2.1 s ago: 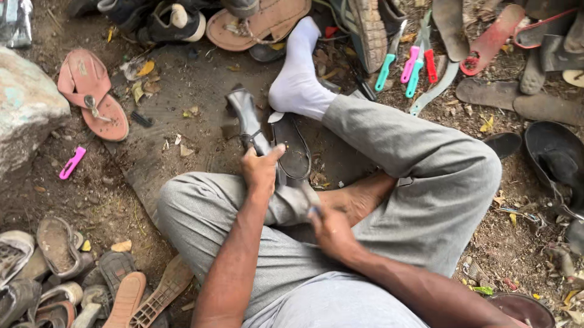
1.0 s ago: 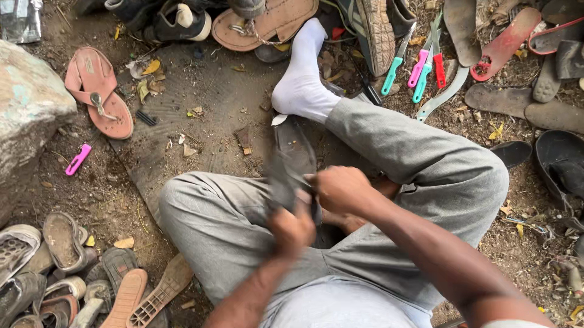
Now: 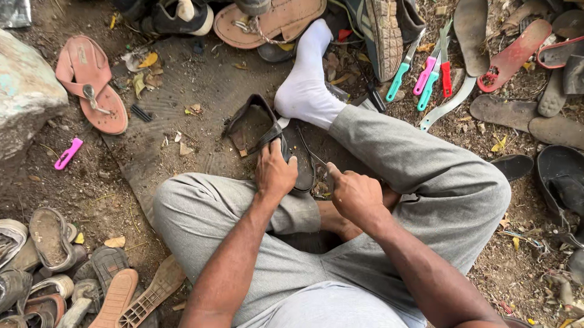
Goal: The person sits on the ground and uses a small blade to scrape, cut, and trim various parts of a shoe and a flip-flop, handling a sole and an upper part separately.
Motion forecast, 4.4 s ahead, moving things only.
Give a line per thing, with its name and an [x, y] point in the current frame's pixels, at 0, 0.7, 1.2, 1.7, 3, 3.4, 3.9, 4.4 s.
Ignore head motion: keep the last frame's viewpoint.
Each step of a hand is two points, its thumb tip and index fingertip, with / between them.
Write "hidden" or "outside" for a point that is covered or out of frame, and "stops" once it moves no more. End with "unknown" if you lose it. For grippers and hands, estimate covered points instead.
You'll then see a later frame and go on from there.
blue-handled knife: [321, 163] [313, 169] [310, 160] [330, 155] [288, 167] [316, 148] hidden hidden
black shoe upper: [254, 123] [263, 128] [175, 73] hidden hidden hidden hidden hidden
tan flip-flop (upper part): [270, 20] [270, 20] [270, 20] [270, 20] [249, 18] [268, 110] [274, 153] [274, 156]
left hand: [293, 159]/[273, 137] [288, 168]/[283, 140] [198, 86]/[195, 80] [310, 122]/[289, 117] [211, 39]/[212, 42] [274, 122]/[266, 126] [327, 167]/[291, 130] [327, 171]/[293, 133]
right hand: [337, 180]/[329, 163] [312, 176]/[301, 161] [317, 174]/[306, 161] [326, 172]/[318, 152] [297, 180]/[298, 174] [326, 156]/[325, 137] [326, 150]/[316, 149] [322, 140]/[314, 146]

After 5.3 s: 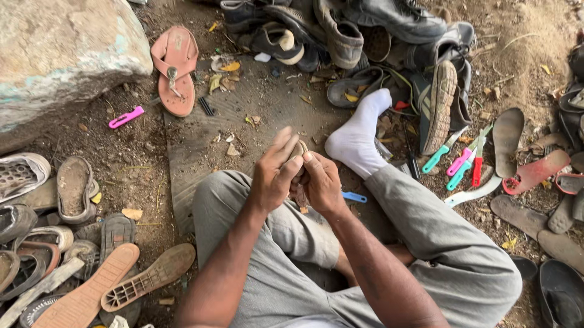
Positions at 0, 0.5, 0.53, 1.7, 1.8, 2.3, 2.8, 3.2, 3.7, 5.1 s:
blue-handled knife: [352, 197] [352, 197] [352, 197] [319, 188] [320, 188] [351, 193] [351, 193] [316, 186] [336, 204] [325, 144]
tan flip-flop (upper part): [299, 169] [289, 178] [289, 178] [274, 147] [286, 151] [319, 146] [306, 161] [295, 166] [290, 164] [286, 163]
left hand: [297, 158]/[294, 135] [284, 166]/[288, 157] [283, 166]/[288, 158] [268, 102]/[272, 115] [300, 106]/[300, 112] [349, 147]/[321, 154] [336, 136]/[333, 145] [327, 139]/[327, 151] [317, 135]/[316, 145] [318, 141]/[315, 150]
right hand: [309, 152]/[296, 168] [302, 158]/[284, 181] [298, 159]/[283, 182] [320, 181]/[327, 165] [316, 186]/[328, 162] [314, 170]/[316, 165] [319, 170]/[319, 162] [318, 179]/[324, 168] [344, 211]/[347, 206] [327, 182]/[334, 155]

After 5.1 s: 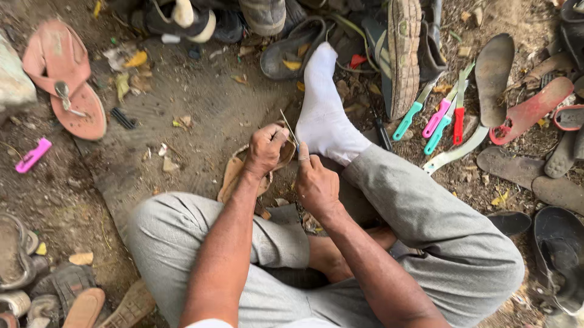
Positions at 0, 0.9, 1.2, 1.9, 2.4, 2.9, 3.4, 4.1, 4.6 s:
blue-handled knife: [293, 134] [303, 163] [301, 166] [298, 170] [298, 169] [295, 175] [290, 188] [289, 161] [302, 182]
tan flip-flop (upper part): [254, 166] [250, 164] [247, 163] [238, 167] [243, 164] [248, 166] [235, 164] [247, 153] [252, 153]
left hand: [286, 131]/[286, 141] [291, 135]/[290, 141] [290, 131]/[287, 137] [283, 132]/[279, 129] [279, 137]/[276, 128] [274, 132]/[265, 125] [293, 147]/[270, 137] [269, 125]/[259, 135] [263, 122]/[257, 131]
right hand: [305, 175]/[306, 144] [309, 193]/[311, 164] [307, 193]/[307, 172] [303, 192]/[305, 173] [306, 185]/[305, 170] [301, 189]/[300, 176] [292, 199]/[293, 185] [293, 172]/[291, 159] [304, 188]/[297, 176]

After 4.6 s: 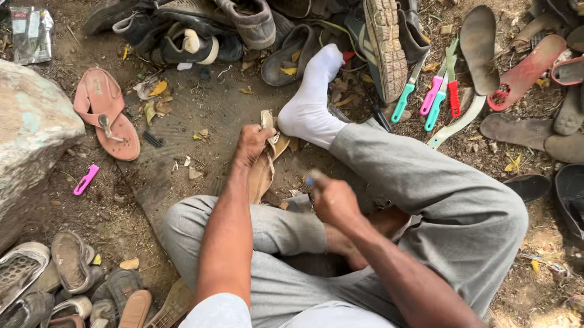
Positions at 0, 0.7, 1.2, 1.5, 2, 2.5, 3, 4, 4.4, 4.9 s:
blue-handled knife: [309, 179] [288, 155] [281, 157] [285, 163] [275, 162] [276, 146] [298, 160] [307, 160] [294, 167] [294, 190]
tan flip-flop (upper part): [264, 159] [264, 161] [265, 166] [265, 164] [259, 158] [254, 154] [248, 160] [259, 140] [256, 136] [270, 129]
tan flip-flop sole: [281, 146] [275, 149] [274, 156] [276, 150] [273, 142] [268, 143] [268, 150] [277, 149] stops
left hand: [270, 130]/[266, 139] [269, 135]/[266, 144] [267, 139]/[264, 147] [267, 140]/[265, 148] [256, 139]/[254, 149] [249, 142]/[251, 152] [246, 163]/[251, 168] [269, 133]/[271, 148] [264, 134]/[267, 149] [293, 151]/[276, 157]
right hand: [313, 186]/[306, 175] [294, 176]/[289, 154] [286, 177]/[284, 157] [291, 176]/[291, 168] [280, 171]/[278, 167] [282, 156]/[281, 151] [307, 176]/[305, 159] [314, 170]/[313, 156] [301, 175]/[293, 162] [306, 203]/[297, 181]

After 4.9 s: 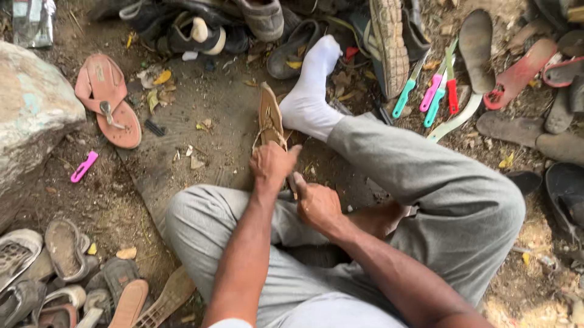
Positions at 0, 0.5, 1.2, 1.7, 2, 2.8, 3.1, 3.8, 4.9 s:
blue-handled knife: [293, 183] [291, 166] [308, 171] [311, 186] [317, 174] [275, 136] [294, 158] [288, 159] [335, 145]
tan flip-flop (upper part): [269, 123] [268, 123] [269, 125] [270, 130] [264, 116] [232, 138] [247, 176] [80, 294] hidden
tan flip-flop sole: [285, 135] [285, 135] [285, 135] [285, 135] [285, 135] [285, 135] [285, 135] [285, 135] [257, 136]
left hand: [292, 145]/[275, 151] [282, 142]/[283, 150] [285, 145]/[286, 152] [282, 152]/[285, 157] [273, 143]/[246, 124] [247, 138]/[249, 149] [259, 174]/[255, 168] [92, 278]/[81, 265] [264, 159]/[248, 148]
right hand: [305, 196]/[296, 174] [301, 174]/[293, 158] [318, 181]/[311, 166] [326, 198]/[315, 182] [330, 196]/[323, 176] [285, 145]/[281, 135] [308, 171]/[296, 156] [306, 176]/[299, 158] [342, 163]/[340, 149]

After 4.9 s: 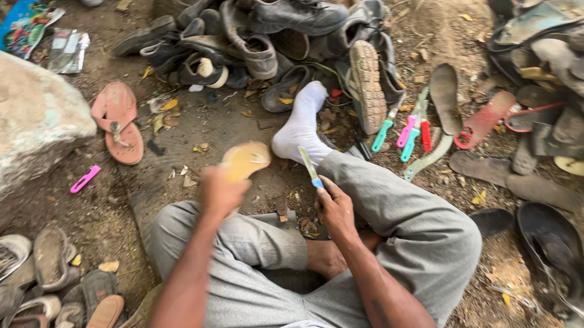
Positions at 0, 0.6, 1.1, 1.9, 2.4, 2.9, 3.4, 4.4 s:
blue-handled knife: [312, 172] [376, 106] [292, 139] [319, 179] [290, 193] [279, 185] [269, 177] [271, 190]
teal sneaker with beige sole: [365, 87] [369, 83] [269, 168] [264, 158] [275, 165] [272, 160] [270, 163] [268, 163]
left hand: [246, 182]/[232, 171] [209, 196]/[196, 181] [228, 175]/[226, 153] [239, 173]/[229, 165] [257, 184]/[254, 178] [252, 180]/[252, 176] [257, 179]/[253, 179] [262, 178]/[253, 176]
right hand: [318, 189]/[317, 176] [367, 122]/[383, 112] [294, 159]/[295, 161] [324, 191]/[319, 190] [297, 206]/[298, 194] [268, 188]/[273, 188] [276, 197]/[278, 189] [272, 195]/[273, 197]

